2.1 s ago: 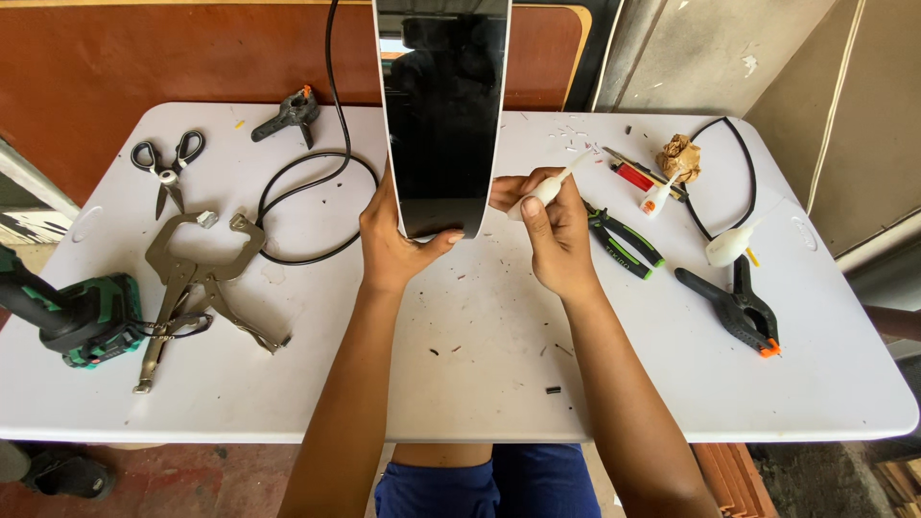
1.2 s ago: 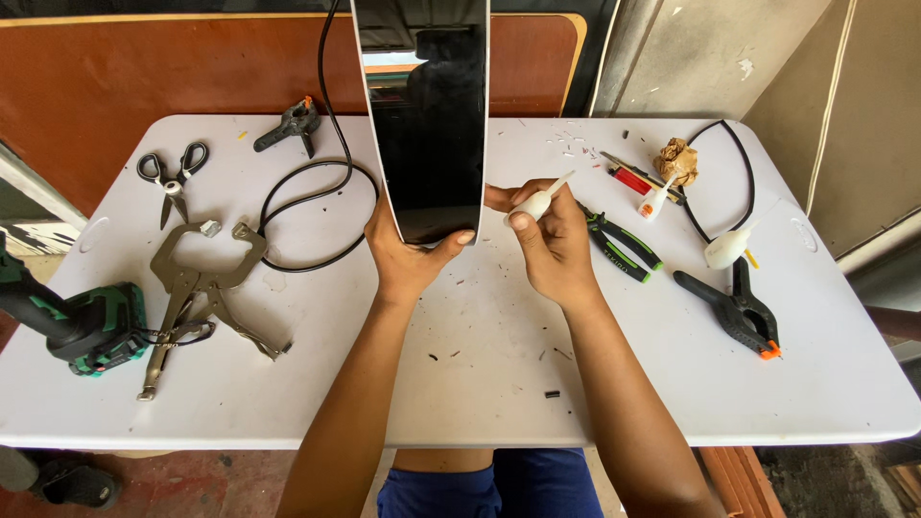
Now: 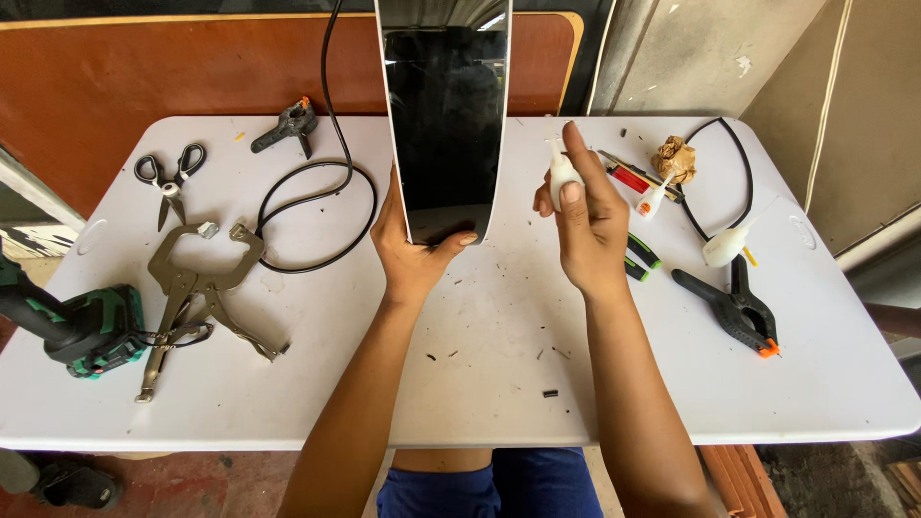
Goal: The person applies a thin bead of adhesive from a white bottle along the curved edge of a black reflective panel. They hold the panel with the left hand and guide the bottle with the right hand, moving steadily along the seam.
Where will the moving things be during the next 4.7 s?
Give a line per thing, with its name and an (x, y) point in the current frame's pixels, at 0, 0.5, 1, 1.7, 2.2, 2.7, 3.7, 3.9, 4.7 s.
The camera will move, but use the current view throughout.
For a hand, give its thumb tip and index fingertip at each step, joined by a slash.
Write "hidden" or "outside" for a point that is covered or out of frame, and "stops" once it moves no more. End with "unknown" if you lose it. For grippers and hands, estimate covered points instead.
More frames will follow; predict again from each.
white glue bottle with long nozzle: (564, 180) (619, 194) (596, 212) (589, 221) (571, 224) (566, 228) (538, 196) (541, 203) (558, 205)
left hand: (475, 232)/(395, 159) (476, 234)/(397, 161) (477, 234)/(398, 160) (477, 235)/(396, 158) (477, 235)/(397, 160) (480, 236)/(398, 161) (458, 257)/(400, 174) (455, 262)/(399, 180) (439, 243)/(397, 178)
right hand: (573, 184)/(571, 130) (622, 194)/(612, 167) (610, 212)/(574, 193) (593, 223)/(567, 208) (565, 221)/(544, 216) (559, 226)/(539, 220) (521, 199)/(522, 201) (518, 206)/(521, 210) (545, 210)/(539, 203)

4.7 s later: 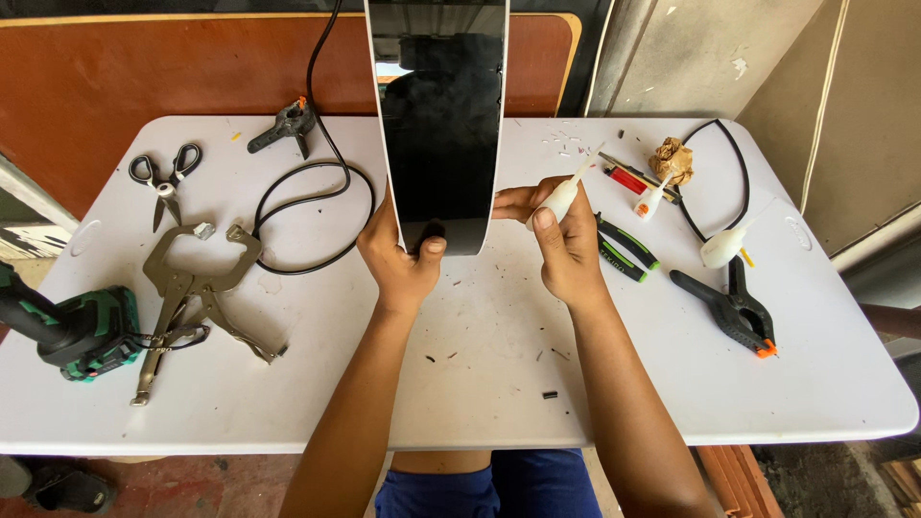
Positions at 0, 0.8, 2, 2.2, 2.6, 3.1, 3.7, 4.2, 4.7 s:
white glue bottle with long nozzle: (557, 203) (554, 193) (602, 216) (595, 219) (593, 221) (593, 224) (589, 227) (576, 230) (584, 231)
left hand: (437, 242)/(394, 176) (453, 239)/(398, 154) (445, 233)/(393, 158) stops
right hand: (544, 208)/(537, 201) (555, 200)/(537, 193) (611, 222)/(592, 199) (601, 223)/(589, 206) (596, 225)/(585, 207) (597, 230)/(588, 208) (593, 231)/(582, 212) (570, 233)/(564, 218) (584, 229)/(574, 216)

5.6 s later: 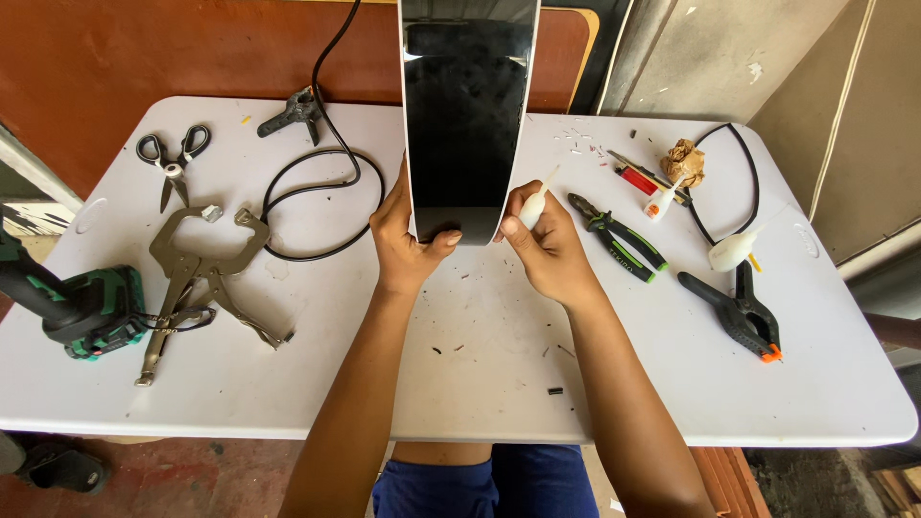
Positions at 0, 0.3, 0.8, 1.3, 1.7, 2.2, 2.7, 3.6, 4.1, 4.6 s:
white glue bottle with long nozzle: (532, 210) (529, 209) (530, 210) (545, 207) (550, 209) (616, 190) (616, 221) (598, 227) (583, 231) (591, 227)
left hand: (463, 233)/(408, 150) (465, 233)/(411, 153) (475, 250)/(407, 156) (479, 239)/(407, 164) (466, 235)/(404, 157) stops
right hand: (505, 219)/(513, 221) (500, 217)/(511, 219) (504, 216)/(512, 223) (523, 203)/(524, 215) (526, 212)/(524, 221) (609, 193)/(609, 170) (624, 227)/(596, 202) (594, 231)/(575, 212) (571, 232)/(555, 220) (584, 228)/(564, 220)

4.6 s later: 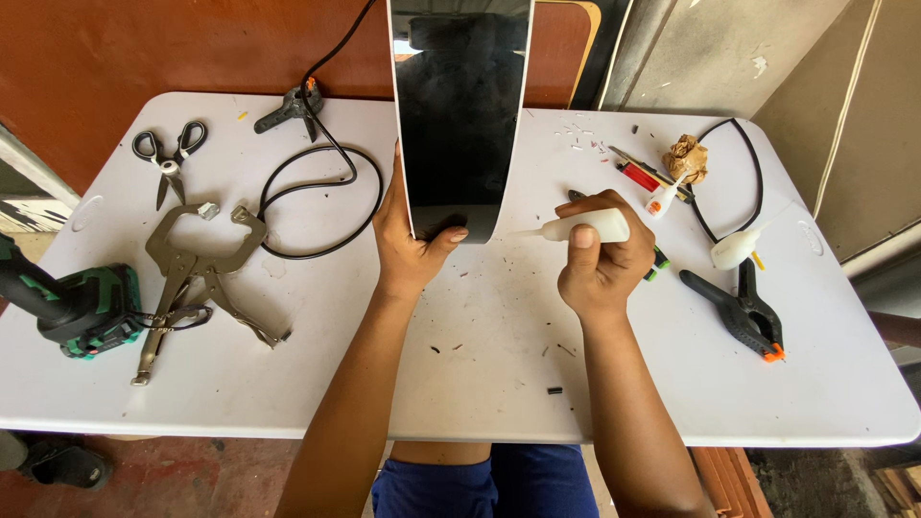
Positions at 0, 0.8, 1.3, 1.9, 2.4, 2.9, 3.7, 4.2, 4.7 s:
black reflective curved panel with white rim: (459, 118) (462, 120) (461, 121) (465, 122) (448, 112) stops
white glue bottle with long nozzle: (590, 226) (568, 188) (533, 208) (526, 197) (529, 194) (537, 189) (594, 220) (586, 221) (577, 225)
left hand: (466, 234)/(395, 148) (481, 242)/(402, 148) (484, 240)/(404, 151) (471, 260)/(411, 155) (444, 240)/(413, 164) (468, 224)/(400, 151) stops
right hand: (583, 228)/(562, 219) (556, 197)/(554, 181) (517, 217)/(515, 210) (518, 199)/(512, 203) (523, 194)/(510, 201) (533, 192)/(525, 174) (586, 217)/(577, 198) (580, 221)/(566, 205) (569, 220)/(556, 212)

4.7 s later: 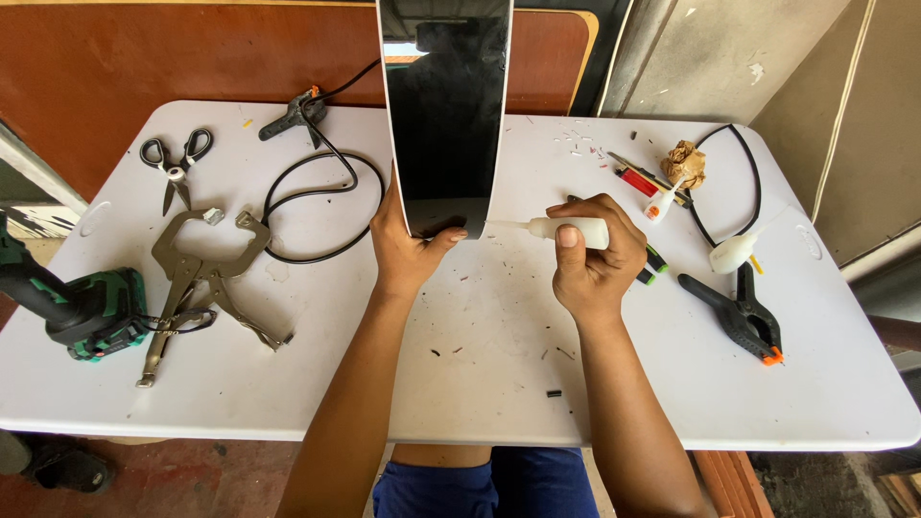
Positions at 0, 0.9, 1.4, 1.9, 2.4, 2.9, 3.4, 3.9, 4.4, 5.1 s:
white glue bottle with long nozzle: (573, 230) (560, 235) (556, 236) (586, 220) (516, 199) (529, 205) (530, 205) (532, 204) (532, 204) (547, 205)
left hand: (466, 233)/(395, 158) (466, 233)/(397, 156) (465, 234)/(398, 158) (461, 237)/(397, 158) (469, 246)/(409, 169) (464, 226)/(397, 163) (464, 219)/(413, 164) (465, 233)/(415, 167) (472, 232)/(417, 180) (478, 229)/(415, 184)
right hand: (564, 226)/(552, 217) (547, 232)/(537, 224) (541, 231)/(532, 223) (591, 218)/(567, 214) (507, 206)/(514, 191) (520, 213)/(529, 194) (520, 218)/(524, 200) (524, 212)/(524, 197) (523, 211)/(525, 194) (547, 216)/(535, 200)

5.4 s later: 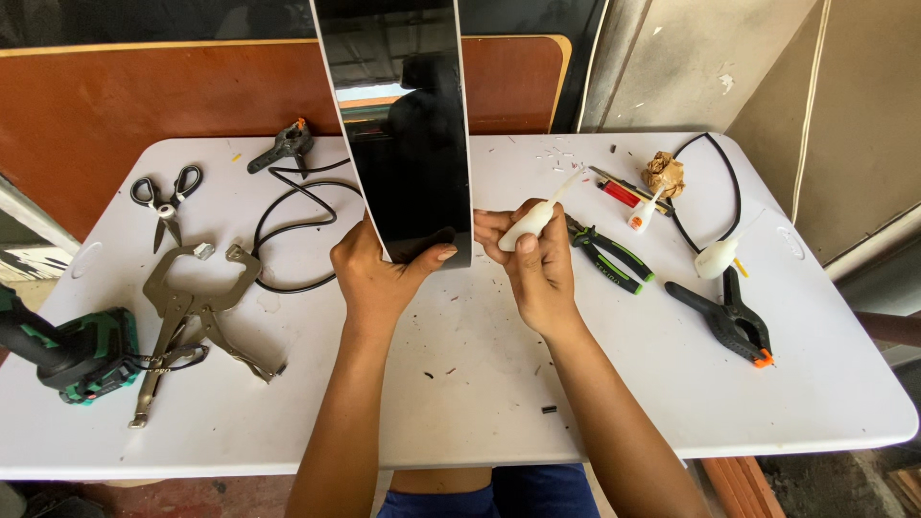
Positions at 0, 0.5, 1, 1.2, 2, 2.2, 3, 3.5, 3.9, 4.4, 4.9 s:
black reflective curved panel with white rim: (403, 132) (422, 128) (408, 136) (397, 139) (418, 140) stops
white glue bottle with long nozzle: (528, 224) (524, 219) (564, 211) (589, 219) (569, 240) (566, 239) (560, 242) stops
left hand: (452, 246)/(392, 206) (457, 222)/(380, 158) (439, 230)/(379, 161) (427, 231)/(365, 164) (442, 232)/(369, 157) stops
right hand: (529, 236)/(516, 220) (524, 227)/(518, 213) (565, 214)/(555, 194) (587, 222)/(594, 200) (559, 243)/(567, 225) (559, 242)/(564, 225) (552, 248)/(560, 231) stops

